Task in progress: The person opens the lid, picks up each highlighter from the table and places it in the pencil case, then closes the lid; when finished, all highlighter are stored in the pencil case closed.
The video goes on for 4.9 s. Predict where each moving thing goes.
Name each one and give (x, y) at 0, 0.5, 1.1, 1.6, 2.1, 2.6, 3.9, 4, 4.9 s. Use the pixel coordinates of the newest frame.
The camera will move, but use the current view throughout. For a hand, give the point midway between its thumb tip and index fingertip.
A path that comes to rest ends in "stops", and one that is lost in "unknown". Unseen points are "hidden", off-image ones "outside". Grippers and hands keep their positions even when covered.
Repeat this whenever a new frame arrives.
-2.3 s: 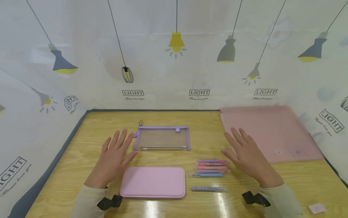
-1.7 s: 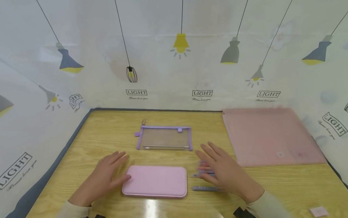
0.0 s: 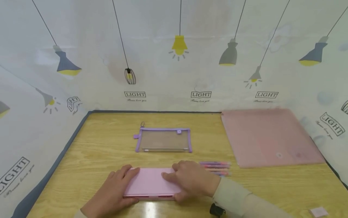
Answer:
lavender highlighter with pink cap: (215, 163) (215, 163) (215, 163) (215, 163) (212, 163) (212, 162) (164, 179) (162, 180) (158, 183)
left hand: (142, 179) (133, 181) (138, 181) stops
right hand: (168, 182) (174, 167) (178, 146) (205, 152) (216, 158) (216, 159) (172, 174) (170, 175) (167, 179)

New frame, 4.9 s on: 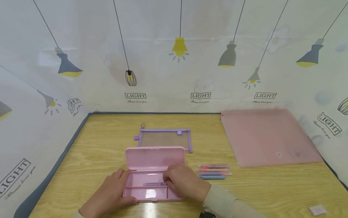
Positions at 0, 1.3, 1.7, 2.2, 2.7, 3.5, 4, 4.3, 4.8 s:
mauve highlighter with pink tip: (214, 166) (213, 166) (212, 166) (212, 163) (196, 167) (163, 180) stops
right hand: (168, 179) (215, 160) (214, 161) (213, 161) (197, 165) (169, 173) (168, 174) (169, 174) (190, 169)

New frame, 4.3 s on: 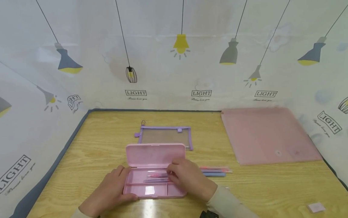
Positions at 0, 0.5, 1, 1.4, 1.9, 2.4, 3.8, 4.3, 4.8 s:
peach highlighter: (214, 168) (214, 168) (214, 168) (212, 168) (212, 166) (207, 165) (162, 175) stops
right hand: (169, 171) (190, 166) (214, 162) (218, 162) (218, 162) (213, 163) (171, 168) (181, 168) (207, 172)

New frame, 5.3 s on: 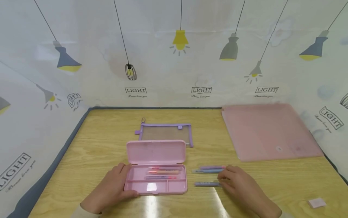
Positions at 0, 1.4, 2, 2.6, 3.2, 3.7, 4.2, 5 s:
grey-blue highlighter with clear cap: (211, 184) (182, 171) (162, 172) (160, 173) (160, 174) stops
right hand: (217, 179) (189, 169) (171, 168) (169, 169) (172, 169) (187, 166) (206, 166) (216, 171)

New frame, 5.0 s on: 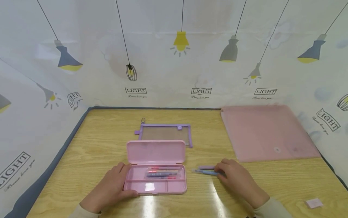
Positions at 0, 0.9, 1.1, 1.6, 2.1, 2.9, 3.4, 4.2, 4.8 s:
light blue highlighter: (209, 173) (208, 173) (201, 175) (172, 177) (152, 183) (145, 185) stops
right hand: (215, 171) (214, 171) (206, 172) (182, 174) (162, 178) (153, 178) (164, 175) (208, 163) (218, 165)

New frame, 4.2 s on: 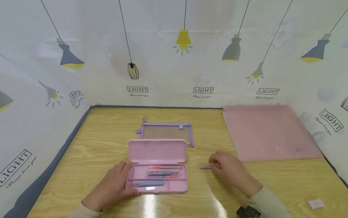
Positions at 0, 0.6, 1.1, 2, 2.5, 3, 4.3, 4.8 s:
purple highlighter with pink cap: (211, 167) (216, 166) (215, 166) (168, 176) (148, 187) (144, 188) (149, 188) (149, 188)
right hand: (209, 162) (219, 165) (218, 165) (179, 172) (161, 181) (154, 183) (181, 137) (180, 144)

